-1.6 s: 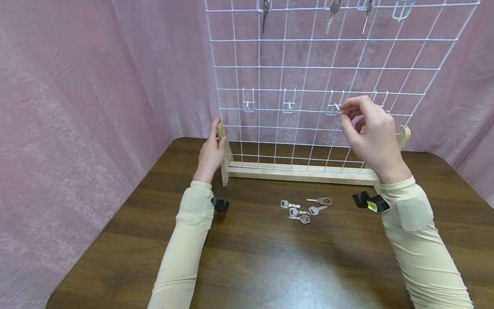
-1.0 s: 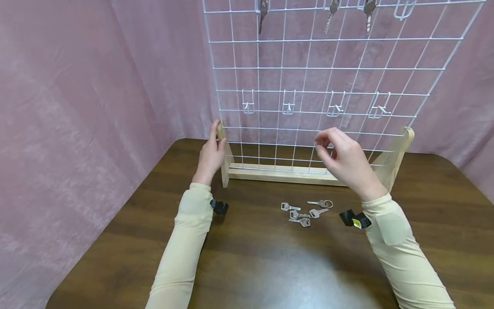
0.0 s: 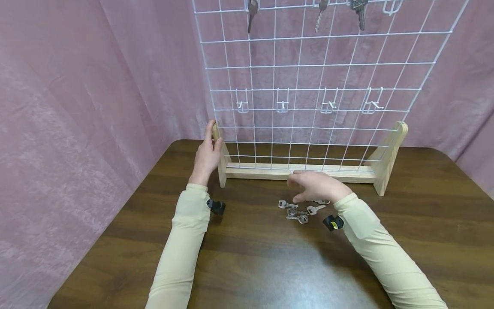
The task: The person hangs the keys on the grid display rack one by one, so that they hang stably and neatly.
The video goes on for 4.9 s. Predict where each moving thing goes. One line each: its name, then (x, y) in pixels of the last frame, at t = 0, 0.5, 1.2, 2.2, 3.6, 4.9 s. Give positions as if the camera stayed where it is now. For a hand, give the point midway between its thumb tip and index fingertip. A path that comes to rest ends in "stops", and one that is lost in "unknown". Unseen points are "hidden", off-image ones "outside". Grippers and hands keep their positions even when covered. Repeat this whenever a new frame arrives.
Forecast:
silver key with ring: (286, 204) (286, 204) (285, 204) (296, 195) (337, 143) (336, 142)
right hand: (289, 194) (291, 202) (285, 203) (293, 187) (337, 127) (336, 128)

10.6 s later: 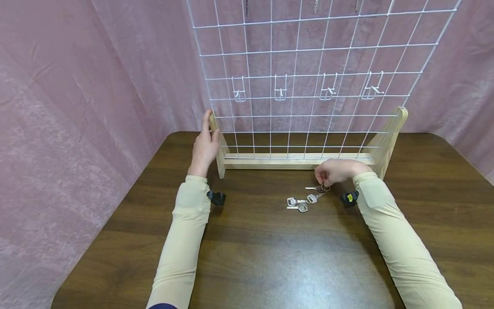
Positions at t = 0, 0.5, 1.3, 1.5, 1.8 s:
silver key with ring: (318, 188) (317, 182) (308, 162) (305, 162) (296, 156)
right hand: (322, 184) (318, 173) (305, 151) (301, 150) (294, 141)

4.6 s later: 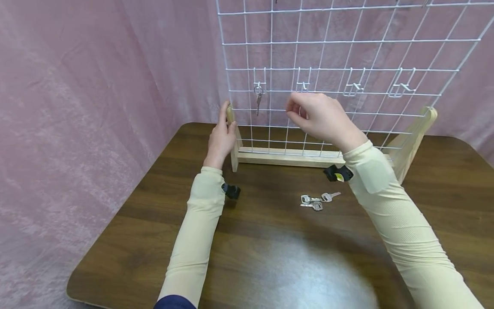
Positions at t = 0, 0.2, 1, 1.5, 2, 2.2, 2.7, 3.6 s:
silver key with ring: (309, 199) (309, 199) (309, 199) (308, 199) (311, 200) (315, 200) (320, 200) (316, 155)
right hand: (287, 113) (293, 120) (299, 171) (305, 198) (310, 201) (311, 201) (313, 194) (313, 143)

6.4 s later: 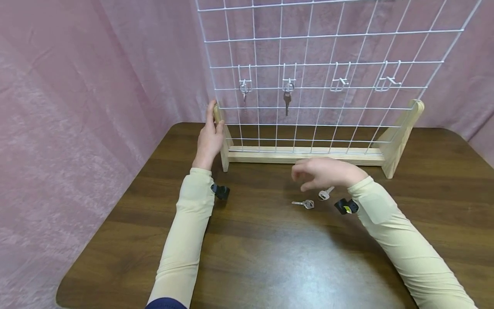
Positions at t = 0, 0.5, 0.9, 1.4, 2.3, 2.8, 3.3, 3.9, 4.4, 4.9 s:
silver key with ring: (305, 204) (302, 204) (297, 198) (298, 198) (296, 193) (308, 169) (319, 144) (340, 115) (343, 99) (340, 96)
right hand: (297, 185) (301, 201) (299, 198) (302, 200) (300, 194) (306, 166) (322, 133) (347, 101) (349, 85) (351, 86)

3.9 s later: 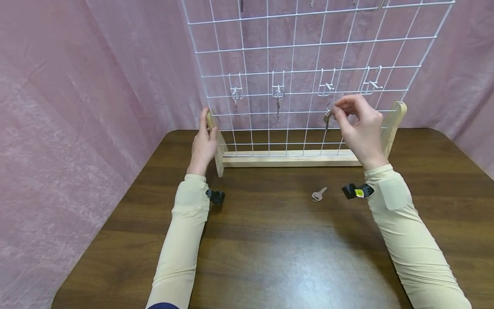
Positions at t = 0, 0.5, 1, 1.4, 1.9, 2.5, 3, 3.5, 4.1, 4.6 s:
silver key with ring: (327, 118) (329, 103) stops
silver key with ring: (318, 195) (318, 195) (318, 195) (318, 195) (318, 195) (318, 195) (318, 194) (320, 196) (339, 156) (371, 118)
right hand: (333, 105) (334, 89) (336, 91) (337, 99) (316, 140) (310, 197) (315, 200) (318, 193) (341, 147) (374, 104)

